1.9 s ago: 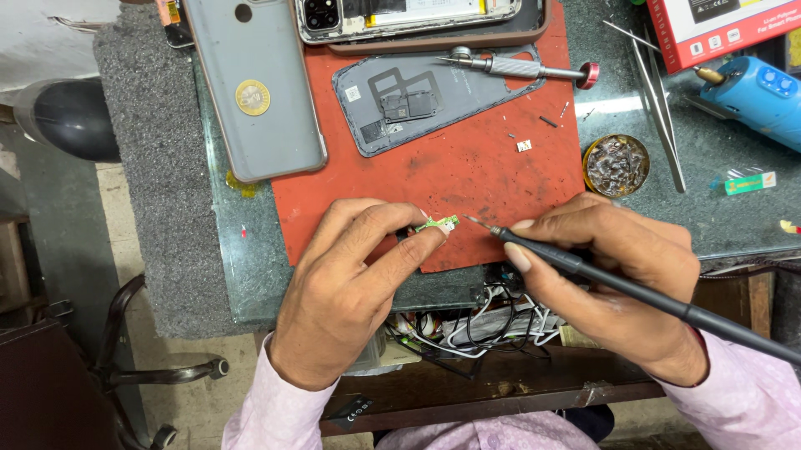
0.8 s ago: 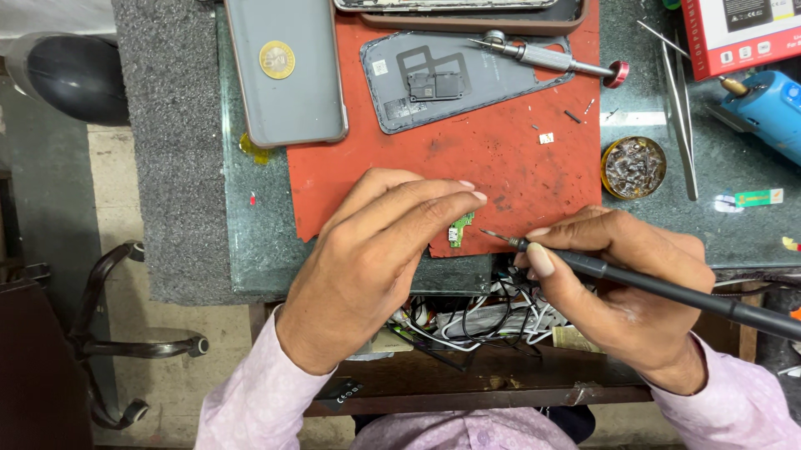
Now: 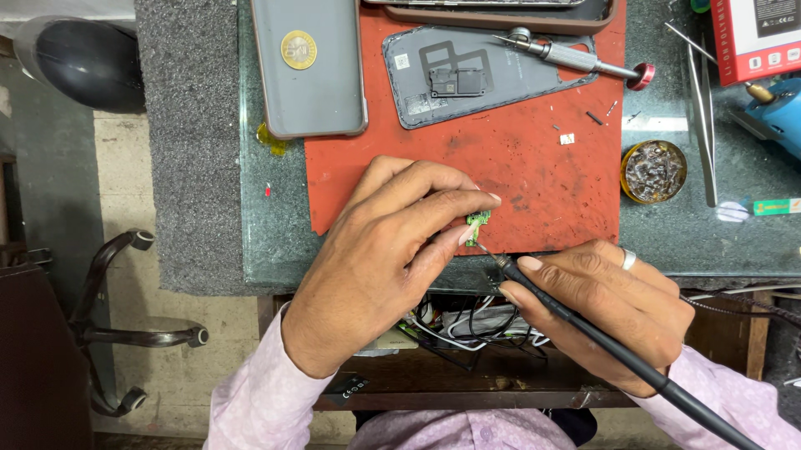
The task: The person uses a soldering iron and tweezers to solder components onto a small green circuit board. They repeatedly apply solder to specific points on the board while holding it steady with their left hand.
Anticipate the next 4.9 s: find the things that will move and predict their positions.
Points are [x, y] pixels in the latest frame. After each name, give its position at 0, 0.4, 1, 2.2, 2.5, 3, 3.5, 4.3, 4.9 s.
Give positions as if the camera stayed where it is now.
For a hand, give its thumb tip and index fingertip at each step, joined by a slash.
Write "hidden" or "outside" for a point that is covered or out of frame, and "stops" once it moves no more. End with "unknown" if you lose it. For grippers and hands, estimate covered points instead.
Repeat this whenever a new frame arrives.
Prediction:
small green circuit board: [476, 226] [474, 225] [473, 226] [475, 222] [475, 222] [476, 222] [476, 222] [491, 217] [491, 217]
black soldering iron: [598, 339] [588, 343] [587, 344] [602, 326] [602, 326] [605, 326] [666, 305] outside outside
left hand: [467, 232]/[490, 199] [466, 229]/[489, 200] [465, 229]/[487, 199] [458, 247]/[494, 192] [457, 246]/[494, 192] [456, 245]/[494, 191] [457, 246]/[492, 193] [474, 249]/[508, 186] [474, 245]/[508, 186]
right hand: [505, 285]/[533, 258] [503, 287]/[524, 258] [506, 287]/[523, 258] [504, 267]/[532, 249] [506, 267]/[533, 252] [506, 265]/[533, 250] [591, 234]/[619, 234] [711, 176]/[725, 180] [711, 176]/[725, 179]

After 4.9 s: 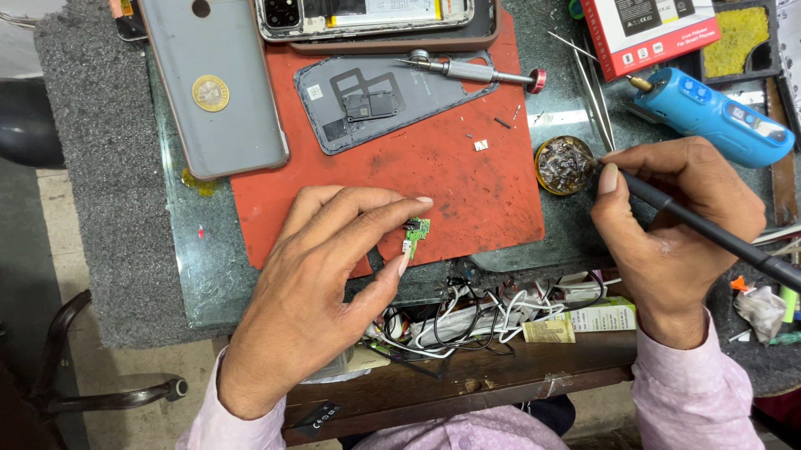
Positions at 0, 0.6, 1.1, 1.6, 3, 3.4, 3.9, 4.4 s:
small green circuit board: [414, 235] [414, 236] [415, 236] [415, 236] [404, 243] stops
black soldering iron: [698, 222] [698, 224] [698, 223] [695, 222] [539, 325] [531, 324] [565, 303] [553, 302]
right hand: [611, 168]/[623, 169] [612, 168]/[624, 172] [616, 175]/[625, 172] [617, 171]/[627, 171] [467, 286]/[471, 262] [458, 279]/[459, 261] [484, 271]/[490, 252] [465, 265]/[485, 252]

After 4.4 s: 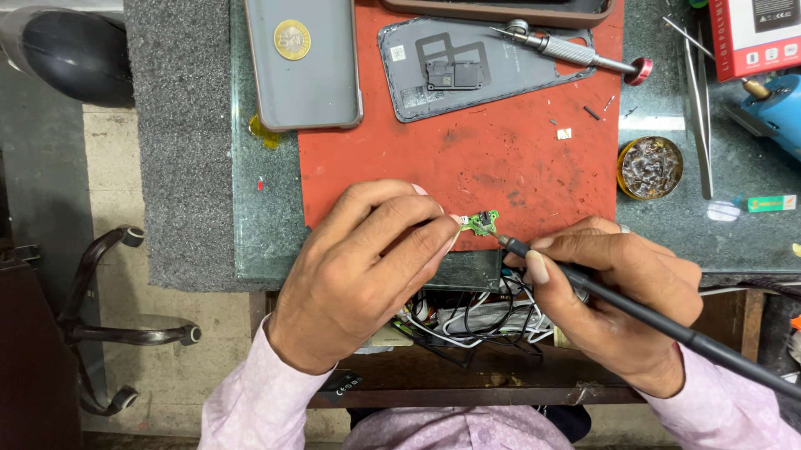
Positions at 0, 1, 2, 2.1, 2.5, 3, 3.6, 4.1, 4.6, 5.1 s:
small green circuit board: [477, 224] [481, 225] [486, 228] [488, 228] [491, 229] [492, 231] hidden hidden hidden hidden
black soldering iron: [628, 306] [613, 317] outside [788, 212] outside [772, 292] outside outside outside outside
metal tweezers: [700, 119] [700, 119] [700, 119] [700, 119] outside [688, 226] outside [787, 203] outside outside
left hand: [445, 249]/[453, 216] [439, 254]/[454, 227] [451, 247]/[457, 222] [455, 246]/[457, 221] [458, 244]/[464, 218] [469, 256]/[483, 211] [498, 249]/[496, 229] [498, 242]/[505, 220] [490, 225]/[480, 213] [484, 224]/[477, 212]
right hand: [533, 254]/[558, 245] [523, 260]/[548, 258] [760, 160]/[775, 143] [734, 158]/[763, 154] outside [667, 234]/[701, 212] [772, 187]/outside [753, 174]/[789, 180] [767, 174]/outside [763, 170]/outside

